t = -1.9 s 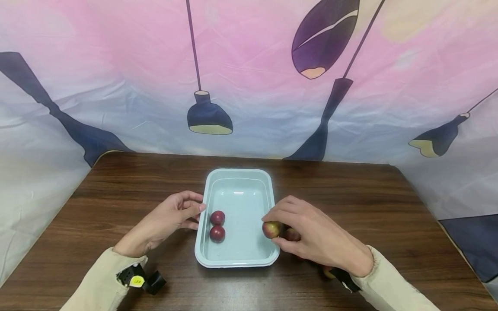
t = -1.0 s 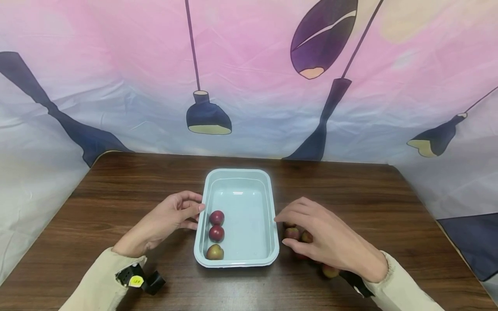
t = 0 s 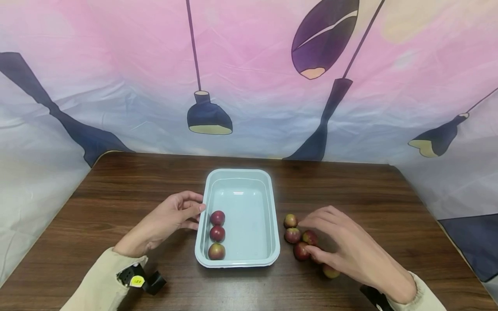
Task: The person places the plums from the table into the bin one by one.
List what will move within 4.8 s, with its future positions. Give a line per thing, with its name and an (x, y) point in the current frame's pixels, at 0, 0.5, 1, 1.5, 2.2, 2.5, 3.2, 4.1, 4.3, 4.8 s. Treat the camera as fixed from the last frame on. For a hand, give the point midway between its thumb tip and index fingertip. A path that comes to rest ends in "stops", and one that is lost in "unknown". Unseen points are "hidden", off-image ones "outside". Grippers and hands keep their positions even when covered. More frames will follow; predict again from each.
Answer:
red-yellow plum: (331, 270) (331, 270) (331, 270) (331, 270) (331, 270) (331, 270) (331, 267) (332, 267) (332, 266) (330, 259)
right hand: (295, 240) (303, 244) (311, 250) (315, 258) (321, 269) (321, 270) (321, 270) (323, 271) (323, 270) (323, 264)

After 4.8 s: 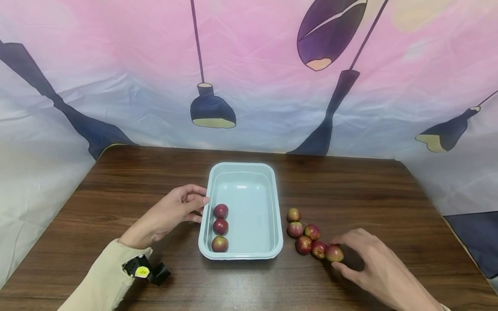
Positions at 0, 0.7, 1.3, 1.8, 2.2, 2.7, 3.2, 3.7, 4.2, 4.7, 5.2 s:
red-yellow plum: (334, 254) (326, 242) (319, 235) (313, 229) (306, 227) (295, 224) (286, 223) (277, 223) (236, 234) stops
right hand: (326, 258) (317, 245) (309, 239) (304, 233) (297, 232) (286, 229) (276, 228) (271, 228) (262, 228) (268, 228) (280, 232)

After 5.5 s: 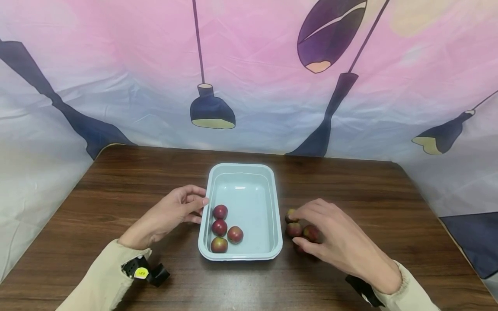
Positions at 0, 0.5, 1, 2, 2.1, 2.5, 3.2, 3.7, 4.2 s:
right hand: (285, 233) (292, 238) (301, 241) (310, 249) (311, 250) (311, 254) stops

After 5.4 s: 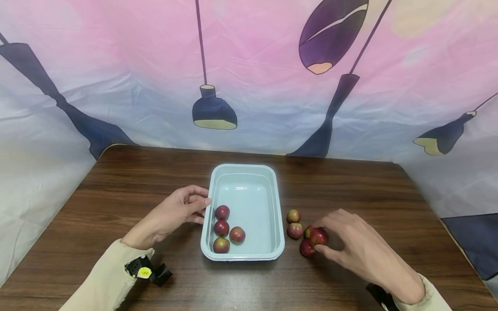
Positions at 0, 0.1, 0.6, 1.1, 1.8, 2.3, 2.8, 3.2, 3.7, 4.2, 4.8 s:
red plum with yellow patch: (319, 237) (318, 236) (312, 229) (305, 223) (290, 221) (279, 221) (270, 219) (248, 248) stops
right hand: (308, 241) (307, 240) (302, 232) (295, 227) (282, 226) (271, 225) (264, 225) (260, 225) (267, 227) (281, 230) (297, 234)

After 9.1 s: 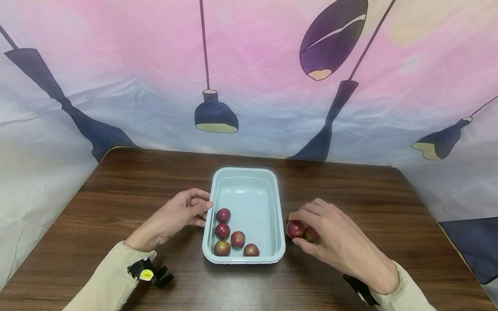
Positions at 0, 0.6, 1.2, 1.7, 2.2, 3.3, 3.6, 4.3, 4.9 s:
dark red plum: (296, 229) (284, 225) (276, 224) (272, 225) (262, 234) stops
right hand: (286, 233) (276, 229) (269, 229) (265, 229) (262, 228) (282, 233) (288, 234) (300, 235) (305, 237)

